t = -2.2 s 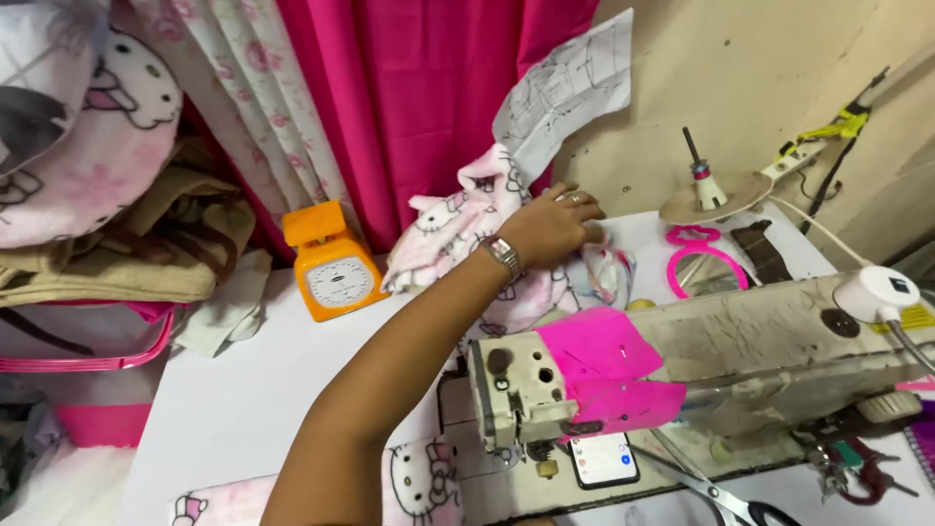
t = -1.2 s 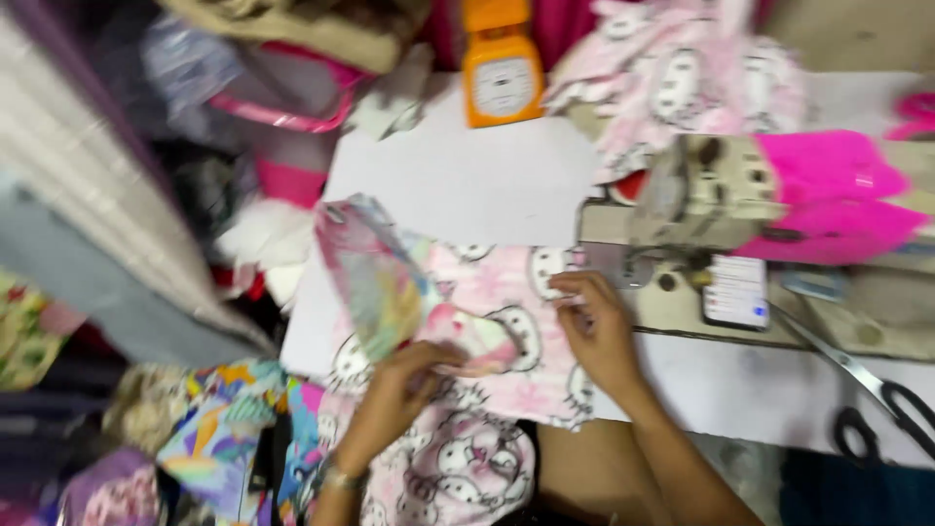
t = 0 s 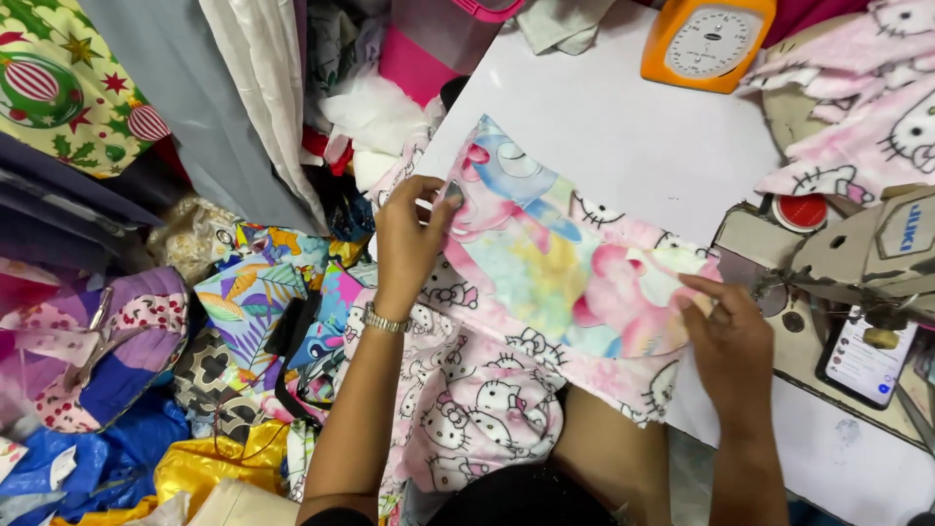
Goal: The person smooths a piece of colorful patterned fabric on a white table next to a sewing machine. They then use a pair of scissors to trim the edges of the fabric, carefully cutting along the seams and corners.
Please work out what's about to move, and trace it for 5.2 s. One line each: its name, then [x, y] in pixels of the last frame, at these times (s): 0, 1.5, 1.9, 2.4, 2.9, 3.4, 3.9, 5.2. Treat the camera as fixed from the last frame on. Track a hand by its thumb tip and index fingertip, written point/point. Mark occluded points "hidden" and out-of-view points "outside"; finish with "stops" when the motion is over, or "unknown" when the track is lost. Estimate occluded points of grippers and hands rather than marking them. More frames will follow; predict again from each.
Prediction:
pastel cartoon-print fabric piece: [552, 260] [575, 275] [561, 280] [561, 278] [564, 286] [567, 270] [588, 271] [588, 229]
folded pink Hello Kitty fleece: [562, 285] [569, 294] [558, 298] [567, 293] [554, 289] [552, 278] [551, 277] [575, 237]
left hand: [456, 198]/[447, 188] [531, 221]/[526, 170] [569, 255]/[564, 186] [556, 233]/[554, 177] [566, 233]/[551, 168] [647, 327]/[677, 279] [673, 360]/[706, 303] [586, 164]/[596, 132]
right hand: [681, 305]/[683, 277] [682, 303]/[711, 276] [604, 323]/[635, 276] [601, 324]/[630, 278] [638, 331]/[672, 291] outside [672, 361]/[704, 324] [673, 265]/[701, 239]

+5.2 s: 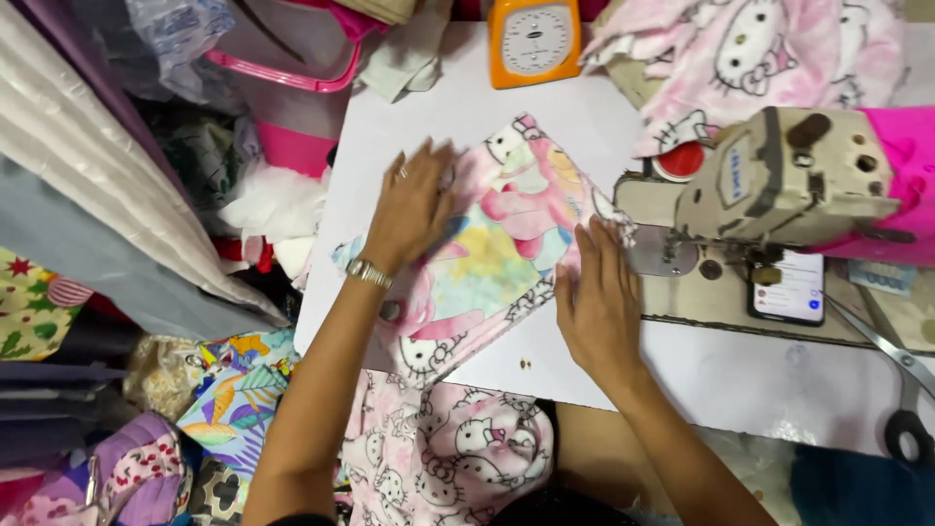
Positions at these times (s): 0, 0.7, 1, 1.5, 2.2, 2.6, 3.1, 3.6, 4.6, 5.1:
pastel cartoon-print fabric piece: [479, 256] [492, 249] [485, 262] [476, 259] [483, 258] [493, 254] [503, 263] [510, 263] [508, 259] [500, 268]
folded pink Hello Kitty fleece: [489, 256] [502, 256] [498, 259] [487, 257] [501, 252] [507, 257] [514, 266] stops
left hand: [458, 194]/[457, 161] [506, 273]/[477, 208] [509, 287]/[491, 229] [394, 267]/[392, 254] [400, 258]/[394, 262] [398, 260]/[388, 259] [423, 296]/[405, 284] [415, 303]/[420, 295] [414, 302]/[416, 287] [469, 313]/[456, 261]
right hand: [563, 265]/[579, 231] [522, 211]/[518, 163] [477, 228]/[476, 183] [499, 237]/[510, 198] [500, 195]/[498, 177] [545, 161]/[551, 145] [549, 165]/[555, 149] [556, 163]/[557, 150] [546, 164]/[554, 141] [475, 216]/[486, 176]

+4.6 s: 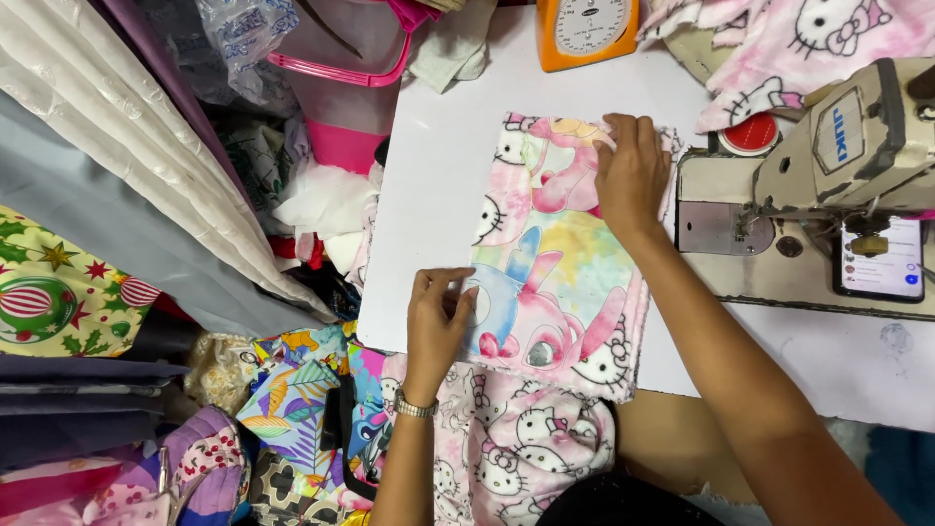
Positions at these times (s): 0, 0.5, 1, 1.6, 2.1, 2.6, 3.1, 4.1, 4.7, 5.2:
pastel cartoon-print fabric piece: [562, 245] [555, 255] [559, 241] [547, 252] [545, 245] [542, 248] [536, 246] [559, 246] stops
folded pink Hello Kitty fleece: [573, 251] [573, 253] [573, 247] [546, 243] [542, 236] [536, 238] [532, 238] [544, 242] [550, 235] [554, 241]
black-handled scissors: [925, 309] [925, 309] [925, 309] [925, 309] [925, 309] [925, 309] [925, 309] [925, 309] outside outside
left hand: [470, 291]/[471, 276] [526, 301]/[511, 249] [521, 301]/[504, 249] [493, 358]/[526, 310] [477, 293]/[468, 283] [497, 301]/[474, 287] [491, 302]/[472, 284] [574, 237]/[554, 182] [523, 414]/[611, 332] [559, 377]/[616, 352]
right hand: [598, 147]/[606, 123] [527, 203]/[537, 162] [571, 239]/[597, 194] [542, 239]/[523, 183] [558, 402]/[550, 394] [552, 404]/[548, 401] [541, 410]/[537, 404] [756, 301]/[754, 279] unknown

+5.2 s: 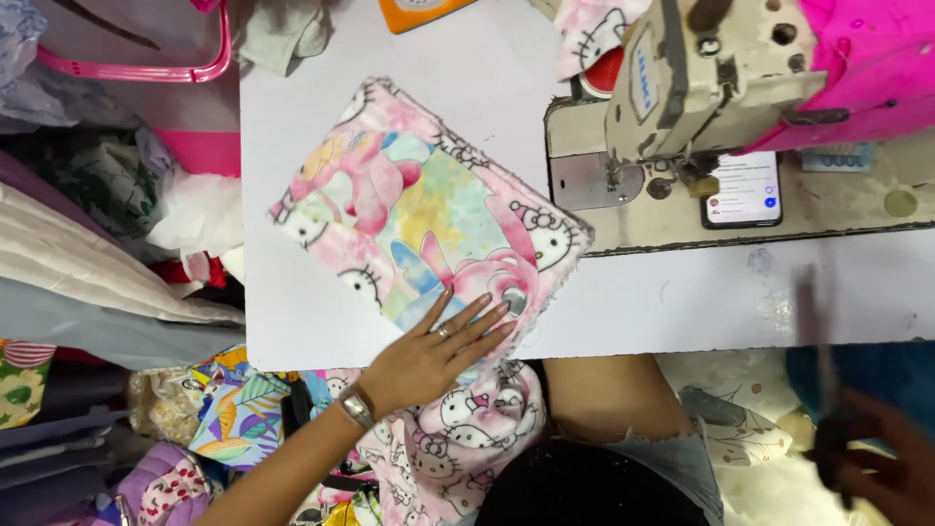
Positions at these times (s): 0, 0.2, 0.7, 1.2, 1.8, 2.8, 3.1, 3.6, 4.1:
pastel cartoon-print fabric piece: [435, 219] [452, 236] [471, 248] [472, 245] [472, 245] [472, 252] stops
folded pink Hello Kitty fleece: [430, 222] [452, 236] [470, 255] [471, 252] [471, 251] [471, 257] stops
black-handled scissors: [824, 387] [710, 412] [629, 380] [623, 365] stops
left hand: [462, 359]/[508, 326] [542, 354]/[563, 298] [563, 348]/[594, 307] [597, 371]/[594, 310] [576, 360]/[594, 314] [571, 380]/[590, 333] [564, 385]/[589, 338] stops
right hand: [819, 469]/[819, 400] [715, 464]/[706, 448] [603, 424]/[591, 403] [586, 413]/[592, 403] [584, 411]/[585, 400] [583, 405]/[590, 404] [580, 399]/[583, 387] [580, 396]/[586, 396] [587, 402]/[595, 405]

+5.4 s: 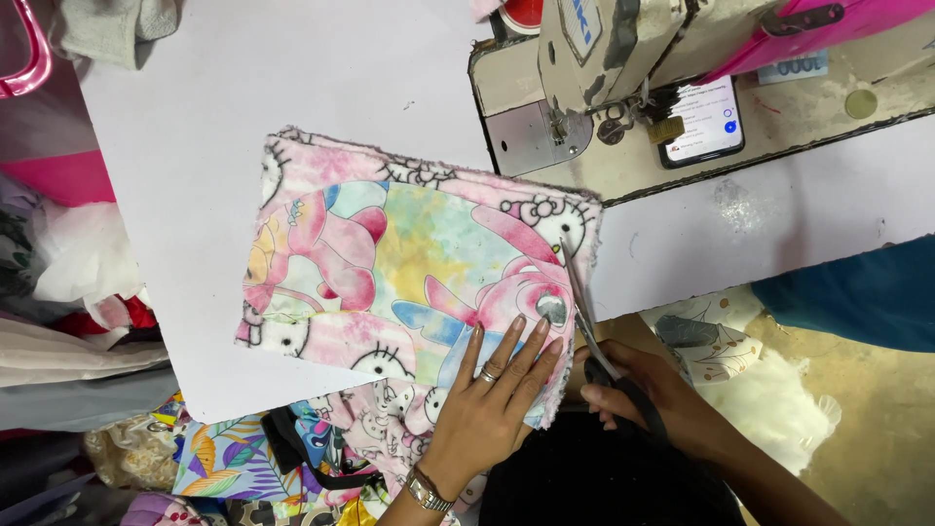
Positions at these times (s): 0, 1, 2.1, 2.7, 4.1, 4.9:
pastel cartoon-print fabric piece: [421, 263] [424, 267] [432, 269] [430, 275] [420, 283] [449, 296]
black-handled scissors: [599, 357] [604, 351] [618, 352] [614, 334] [623, 333] [630, 324]
left hand: [546, 401]/[559, 344] [541, 412]/[557, 354] [524, 420]/[556, 366] [522, 417]/[554, 377] [482, 297]/[437, 233] [566, 270]/[563, 224]
right hand: [585, 388]/[572, 365] [587, 383]/[596, 382] [600, 382]/[608, 378] [593, 368]/[613, 372] [606, 365]/[617, 363] [607, 366]/[616, 344]

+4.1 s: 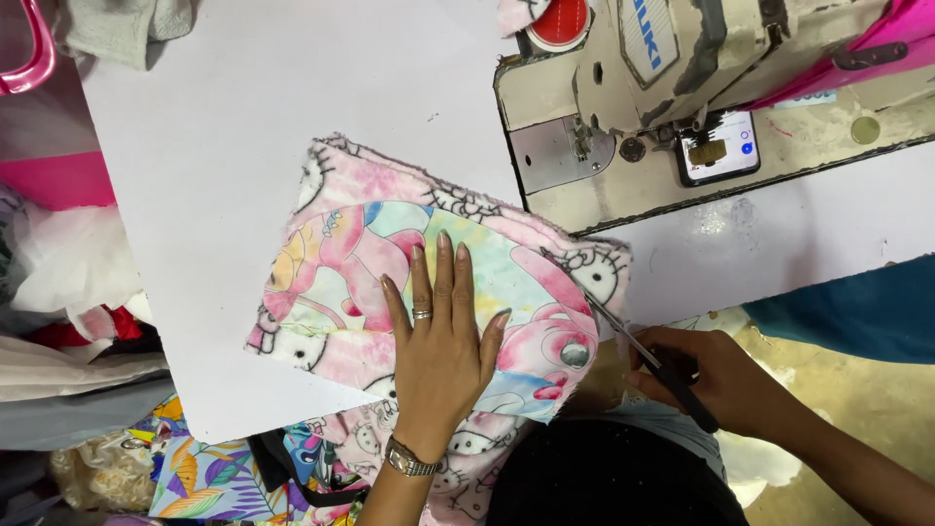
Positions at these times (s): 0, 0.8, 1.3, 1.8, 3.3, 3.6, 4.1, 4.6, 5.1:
pastel cartoon-print fabric piece: [446, 300] [468, 312] [470, 312] [467, 313] [471, 313] [473, 312] [462, 314] [451, 304] [446, 301]
folded pink Hello Kitty fleece: [435, 292] [445, 290] [452, 293] [449, 295] [454, 298] [455, 297] [446, 298] [436, 290] [428, 288]
black-handled scissors: [643, 351] [654, 343] [634, 331] [639, 331] [612, 296] [599, 289] [608, 288] [580, 272] [573, 266]
left hand: [508, 315]/[463, 249] [586, 287]/[583, 241] [600, 277]/[615, 235] [603, 275]/[612, 233] [616, 271]/[618, 228] [615, 267]/[620, 225] [544, 260]/[545, 210] [536, 247]/[543, 215] [535, 246]/[543, 199]
right hand: [627, 382]/[637, 380] [635, 385]/[639, 362] [617, 374]/[642, 357] [621, 368]/[647, 351] [603, 345]/[628, 317] [592, 343]/[625, 314] [599, 328]/[621, 310] [585, 328]/[625, 302] [579, 320]/[619, 291]

